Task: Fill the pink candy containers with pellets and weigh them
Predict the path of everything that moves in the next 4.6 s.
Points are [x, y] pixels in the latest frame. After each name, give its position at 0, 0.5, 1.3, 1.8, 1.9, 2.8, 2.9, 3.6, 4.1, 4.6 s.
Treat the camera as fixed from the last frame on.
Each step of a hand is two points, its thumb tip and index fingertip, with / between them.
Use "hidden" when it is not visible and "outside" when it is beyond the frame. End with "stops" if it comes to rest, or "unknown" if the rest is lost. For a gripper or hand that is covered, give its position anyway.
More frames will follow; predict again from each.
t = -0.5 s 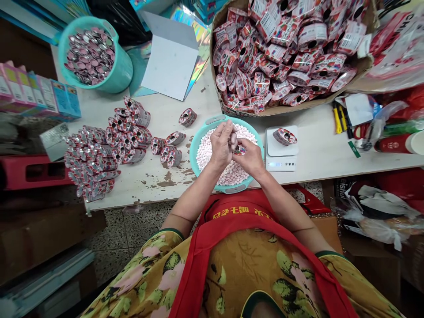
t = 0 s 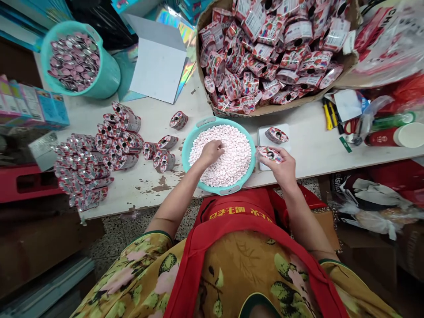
pink candy container: [276, 135] [276, 135] [276, 135] [276, 135] [276, 135] [171, 169] [175, 172] [172, 166] stops
pink candy container: [270, 155] [309, 158] [316, 165] [318, 165] [317, 166] [277, 137] stops
left hand: [222, 151]/[222, 151] [218, 146]/[215, 148] [278, 136]/[285, 135] [270, 131]/[272, 131] [272, 131]/[274, 131] [180, 170]/[167, 170] [180, 171]/[168, 171] [229, 150]/[228, 146] [223, 135]/[222, 139] [275, 138]/[278, 139]
right hand: [260, 158]/[267, 148] [302, 158]/[312, 152] [315, 163]/[322, 159] [314, 163]/[322, 159] [313, 164]/[322, 160] [278, 140]/[289, 131] [287, 142]/[294, 136] [301, 157]/[303, 154] [303, 153]/[304, 152] [308, 156]/[308, 154]

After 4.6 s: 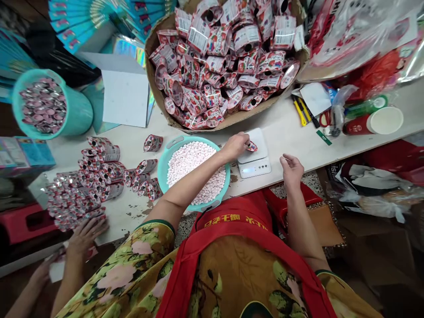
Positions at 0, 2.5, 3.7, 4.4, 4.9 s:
pink candy container: hidden [216, 112] [235, 160] [197, 171] [200, 168]
left hand: [244, 146]/[247, 147] [146, 150]/[149, 152] [177, 152]/[188, 158] [155, 157]/[170, 163] [156, 153]/[172, 161]
right hand: [281, 158]/[283, 155] [209, 118]/[215, 110] [224, 167]/[234, 156] [190, 180]/[186, 171] [192, 179]/[189, 168]

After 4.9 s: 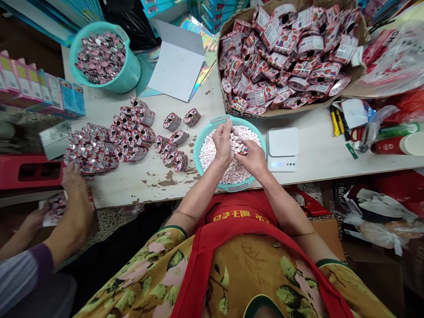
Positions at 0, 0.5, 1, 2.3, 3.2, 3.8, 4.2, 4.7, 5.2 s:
pink candy container: [241, 148] [243, 150] [244, 148] [286, 138] stops
pink candy container: hidden hidden hidden [278, 93] [245, 151] [240, 148] [242, 148] [242, 146] [247, 145]
left hand: [227, 116]/[231, 130] [235, 115]/[237, 133] [234, 107]/[237, 127] [239, 140]/[236, 141] [220, 116]/[230, 132] [230, 116]/[233, 129] [232, 114]/[236, 128] [233, 111]/[238, 124] [219, 106]/[225, 115]
right hand: [236, 155]/[236, 144] [239, 154]/[239, 146] [240, 152]/[241, 141] [267, 93]/[274, 97] [239, 158]/[241, 147] [232, 152]/[237, 144] [237, 152]/[237, 142] [234, 150]/[237, 140] [238, 150]/[242, 140]

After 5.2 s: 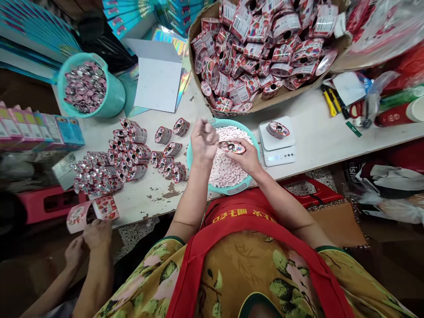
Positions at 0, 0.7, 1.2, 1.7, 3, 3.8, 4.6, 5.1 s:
pink candy container: [278, 130] [278, 130] [278, 130] [281, 132] [171, 122] stops
pink candy container: [233, 148] [283, 167] [303, 164] [311, 159] [280, 130] stops
pink candy container: hidden hidden hidden hidden [241, 84] [268, 134] [257, 146] [235, 152]
left hand: [196, 113]/[204, 121] [271, 133]/[275, 135] [271, 123]/[275, 121] [277, 135]/[280, 131] [176, 122]/[178, 125] [233, 144]/[231, 148] [212, 127]/[219, 136] [208, 126]/[218, 135]
right hand: [225, 154]/[228, 142] [279, 170]/[282, 162] [300, 163]/[305, 158] [307, 158]/[315, 153] [238, 89]/[241, 79] [260, 140]/[268, 130] [257, 145]/[263, 136] [228, 161]/[229, 142]

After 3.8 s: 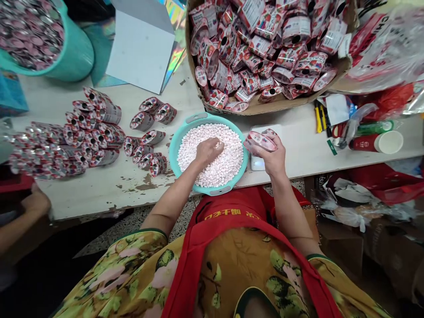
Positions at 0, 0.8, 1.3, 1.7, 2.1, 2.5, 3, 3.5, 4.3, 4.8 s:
pink candy container: [260, 143] [248, 153] [223, 157] [224, 157] [225, 153] [221, 152] [219, 150] [225, 154] [300, 172] [306, 174]
left hand: [222, 145]/[220, 148] [202, 124]/[209, 134] [199, 127]/[209, 137] [210, 126]/[213, 140] [212, 120]/[216, 136] [204, 117]/[213, 132] [202, 116]/[212, 137] [192, 112]/[199, 128] [207, 142]/[204, 142] [272, 140]/[274, 143]
right hand: [252, 148]/[261, 139] [247, 153]/[255, 144] [215, 164]/[219, 145] [219, 162]/[222, 140] [218, 157]/[224, 137] [212, 155]/[219, 135] [211, 154]/[218, 133] [215, 160]/[227, 140] [291, 170]/[308, 165] [299, 172]/[314, 169]

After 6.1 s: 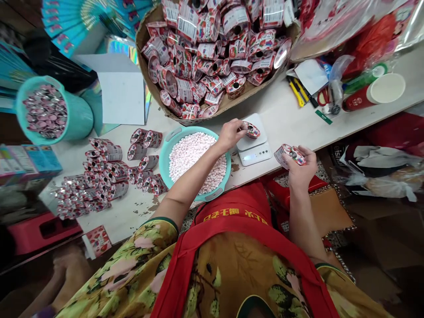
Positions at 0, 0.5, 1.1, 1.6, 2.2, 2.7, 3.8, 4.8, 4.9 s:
pink candy container: [250, 130] [250, 130] [250, 130] [250, 130] [252, 130] [214, 120] [149, 150] stops
pink candy container: [291, 156] [296, 156] [291, 155] [293, 156] [291, 153] [264, 134] [247, 129] stops
pink candy container: [236, 87] [236, 87] [236, 87] [236, 87] [236, 87] [236, 87] [236, 69] [206, 163] [199, 164]
left hand: [244, 131]/[245, 133] [204, 150]/[204, 148] [228, 140]/[229, 137] [250, 129]/[252, 127] [246, 124]/[251, 123] [212, 126]/[212, 124] [199, 149]/[195, 145] [177, 142]/[187, 146] [169, 142]/[181, 147]
right hand: [283, 155]/[299, 148] [288, 155]/[305, 149] [282, 153]/[298, 147] [287, 154]/[301, 148] [284, 152]/[298, 146] [256, 135]/[270, 125] [234, 77]/[240, 67] [199, 168]/[202, 156] [195, 169]/[195, 157]

